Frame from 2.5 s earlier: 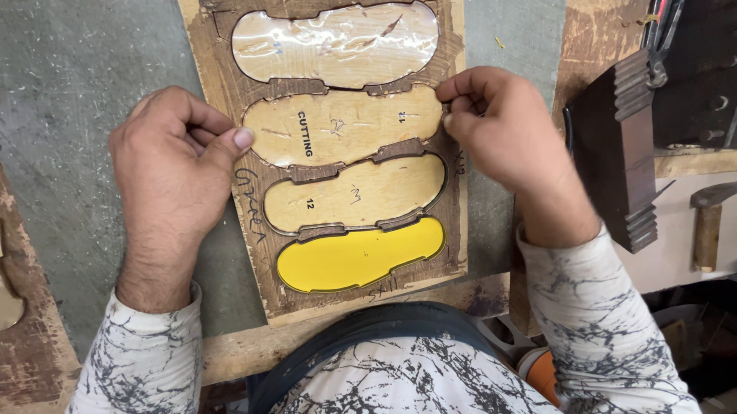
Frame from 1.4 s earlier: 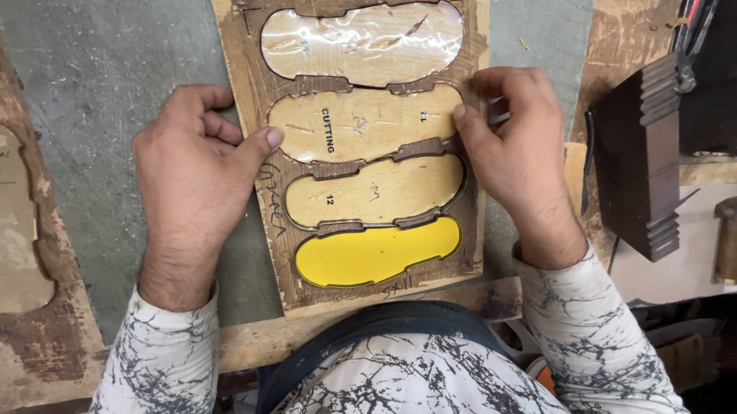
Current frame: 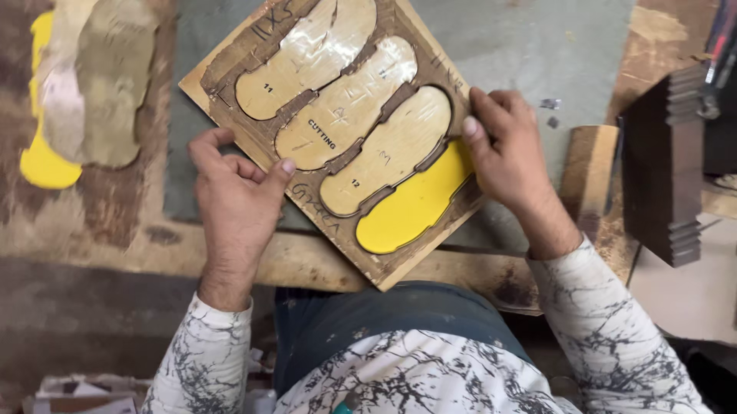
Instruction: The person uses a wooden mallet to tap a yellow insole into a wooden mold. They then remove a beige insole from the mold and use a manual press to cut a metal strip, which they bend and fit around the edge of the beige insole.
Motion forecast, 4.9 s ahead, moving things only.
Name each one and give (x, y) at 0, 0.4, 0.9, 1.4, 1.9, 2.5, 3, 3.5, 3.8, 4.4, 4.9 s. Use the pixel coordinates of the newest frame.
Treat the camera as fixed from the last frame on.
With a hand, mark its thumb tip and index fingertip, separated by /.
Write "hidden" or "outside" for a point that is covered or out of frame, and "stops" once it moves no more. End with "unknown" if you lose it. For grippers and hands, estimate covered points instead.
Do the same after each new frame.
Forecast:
wooden mold board with insole cutouts: (359, 121) (352, 140) (336, 170) (347, 166) (358, 158) (346, 167) (366, 141) (378, 134) (387, 124) (396, 124) (397, 126)
beige wooden insole marked CUTTING: (348, 103) (332, 135) (314, 177) (316, 171) (324, 166) (371, 135) (546, 199) (520, 197) (470, 191) (428, 205) (427, 213)
left hand: (286, 164)/(231, 134) (309, 224)/(274, 223) (301, 255)/(293, 221) (299, 259)/(295, 227) (309, 252)/(297, 251) (302, 249)/(265, 248) (280, 159)/(260, 115) (310, 108)/(289, 74) (317, 88)/(302, 55) (325, 79)/(313, 45) (330, 75)/(321, 42)
right hand: (469, 124)/(476, 93) (443, 102)/(449, 75) (397, 145)/(407, 113) (302, 261)/(262, 243) (316, 247)/(268, 238) (350, 213)/(307, 194) (512, 208)/(527, 177) (465, 250)/(450, 217) (424, 260)/(392, 217) (470, 212)/(460, 152) (477, 223)/(465, 175)

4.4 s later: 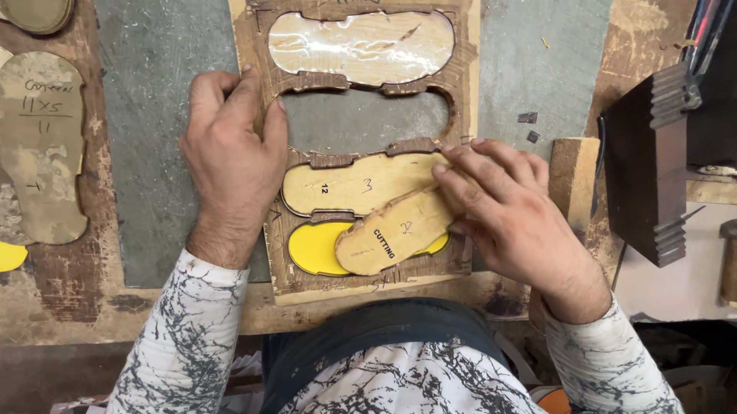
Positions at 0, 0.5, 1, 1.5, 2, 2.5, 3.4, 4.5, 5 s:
wooden mold board with insole cutouts: (366, 132) (369, 133) (374, 111) stops
beige wooden insole marked CUTTING: (409, 227) (410, 233) (399, 219) (411, 223) (399, 233) (397, 240) (402, 242) (471, 371) (514, 401)
long wooden mallet block: (572, 207) (572, 207) (572, 207) (572, 207) (572, 207) (572, 207) (572, 207) (577, 237) (612, 183)
left hand: (278, 104)/(255, 69) (282, 100)/(264, 65) (314, 190)/(300, 148) (336, 221)/(321, 168) (363, 161)/(364, 109) (368, 152)/(367, 123) (358, 187)/(365, 133) (392, 345)/(396, 305) (444, 383)/(450, 346)
right hand: (455, 226)/(435, 168) (464, 236)/(444, 190) (457, 226)/(459, 189) (462, 235)/(471, 199) (448, 246)/(449, 199) (449, 250)/(447, 203) (453, 273)/(476, 204) (553, 296)/(594, 276) (604, 269)/(638, 247)

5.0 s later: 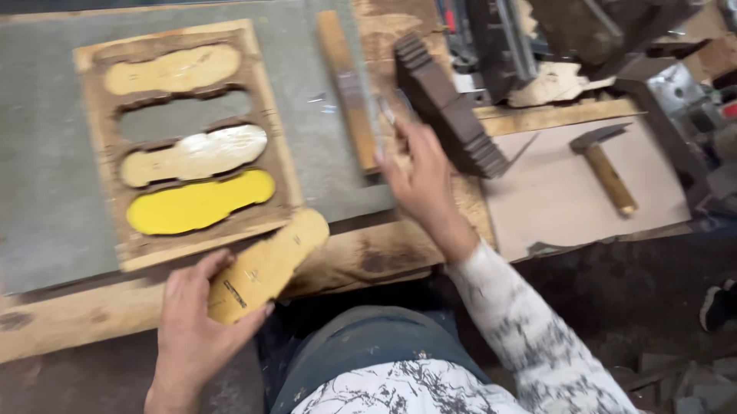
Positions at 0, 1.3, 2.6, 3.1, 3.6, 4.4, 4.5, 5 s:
beige wooden insole marked CUTTING: (267, 267) (516, 180) stops
long wooden mallet block: (348, 92) (295, 73) stops
dark ridged metal block: (447, 106) (374, 80) (385, 83) (431, 91) stops
short blue steel strip: hidden (554, 34) (494, 35) (534, 123) (492, 73) (471, 74) (465, 70) (465, 70)
left hand: (266, 306)/(225, 250) (416, 122)/(382, 82) (392, 138)/(383, 99) (456, 168)/(450, 155) (447, 205)/(440, 195) (468, 216)/(463, 181) (465, 219)/(459, 184) (459, 219)/(442, 187)
right hand: (379, 156)/(395, 126) (565, 185)/(575, 170) (537, 35)/(535, 33) (585, 129)/(585, 118) (515, 82)/(516, 78) (520, 56)/(523, 51) (546, 19)/(547, 10) outside

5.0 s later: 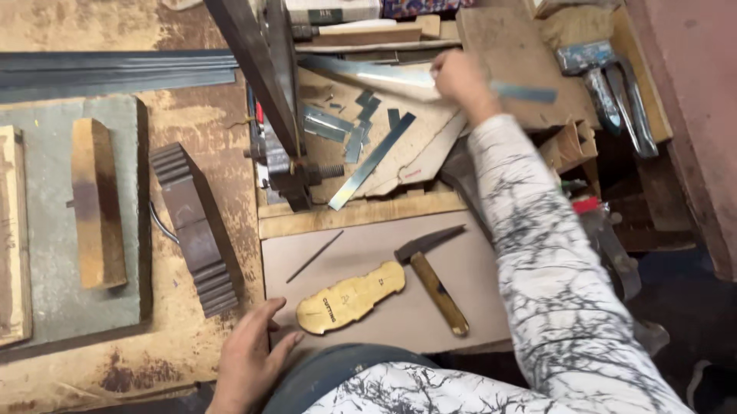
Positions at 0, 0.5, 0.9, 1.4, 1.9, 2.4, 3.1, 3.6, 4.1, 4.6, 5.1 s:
beige wooden insole marked CUTTING: (351, 298) (351, 298) (351, 298) (351, 298) (351, 298) (342, 289) (346, 273) (351, 276) (408, 251) stops
long blue steel strip: (426, 78) (498, 225) (303, 388) (212, 403) outside (220, 360) (203, 350) (206, 352) (349, 285) (492, 234) (576, 199)
left hand: (299, 340)/(281, 304) (305, 346)/(298, 322) (326, 362)/(338, 328) (212, 402)/(196, 404) (288, 396)/(284, 351) (271, 346)/(288, 336) (294, 347)/(311, 328) (287, 346)/(311, 325) (383, 271)/(396, 263) (460, 218)/(463, 219) (473, 212)/(479, 206)
right hand: (435, 74)/(435, 68) (520, 202)/(524, 170) (370, 355)/(359, 326) (396, 346)/(396, 316) (342, 344)/(335, 350) (348, 316)/(341, 275) (347, 329)/(332, 277) (338, 332)/(334, 276) (599, 387)/(658, 368) outside outside

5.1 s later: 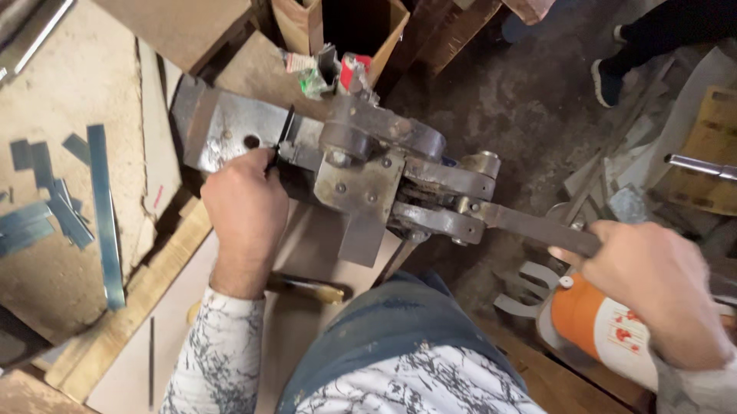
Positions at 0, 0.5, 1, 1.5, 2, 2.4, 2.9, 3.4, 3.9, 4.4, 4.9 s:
long blue steel strip: (280, 144) (278, 144) (282, 128) (286, 158) (239, 262) (241, 260) (242, 249) (243, 256) (234, 272) (287, 153) (284, 152)
metal lever handle of the manual press: (593, 245) (594, 231) (602, 230) (613, 245) (617, 251) (610, 243) (623, 243) (623, 252) (616, 258) (605, 255) (596, 252)
left hand: (272, 165)/(272, 151) (267, 172)/(273, 148) (266, 180)/(277, 145) (260, 181)/(283, 146) (258, 181)/(288, 150) (256, 184)/(290, 148) (252, 188)/(290, 148) (250, 187)/(290, 148) (255, 187)/(289, 149) (256, 190)/(286, 152) (268, 189)/(286, 155)
right hand: (557, 253)/(594, 249) (568, 246)/(600, 248) (568, 243)/(604, 241) (577, 248)/(604, 242) (575, 255)/(608, 236) (577, 261)/(599, 252) (578, 254)/(603, 239) (573, 249)/(585, 232) (571, 255)/(592, 237) (571, 268)/(590, 262) (565, 267)/(586, 270)

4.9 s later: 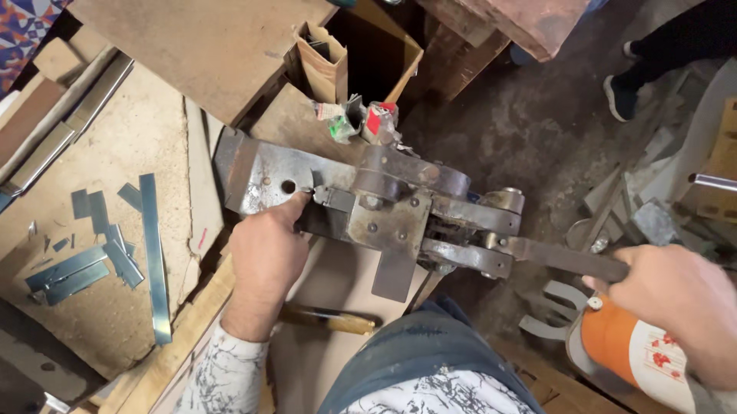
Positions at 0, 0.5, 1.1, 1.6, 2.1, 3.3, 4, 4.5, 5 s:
beige wooden insole marked CUTTING: (260, 383) (260, 383) (260, 383) (260, 383) (260, 383) (260, 383) (296, 406) (338, 395) (327, 405)
long blue steel strip: (309, 190) (306, 192) (303, 195) (299, 204) (287, 214) outside outside (235, 340) (247, 340)
metal lever handle of the manual press: (622, 271) (620, 269) (621, 277) (622, 287) (660, 319) (601, 367) stops
left hand: (295, 226)/(311, 193) (306, 218)/(308, 192) (302, 217)/(304, 197) (295, 216)/(298, 199) (284, 230)/(283, 215) outside outside outside/(274, 394) outside/(280, 388)
right hand: (591, 287)/(613, 288) (594, 287)/(611, 280) (589, 288)/(604, 284) (592, 296)/(615, 296) (570, 313)/(599, 291) outside (337, 399)/(296, 365) (364, 405)/(335, 353) (359, 412)/(319, 366)

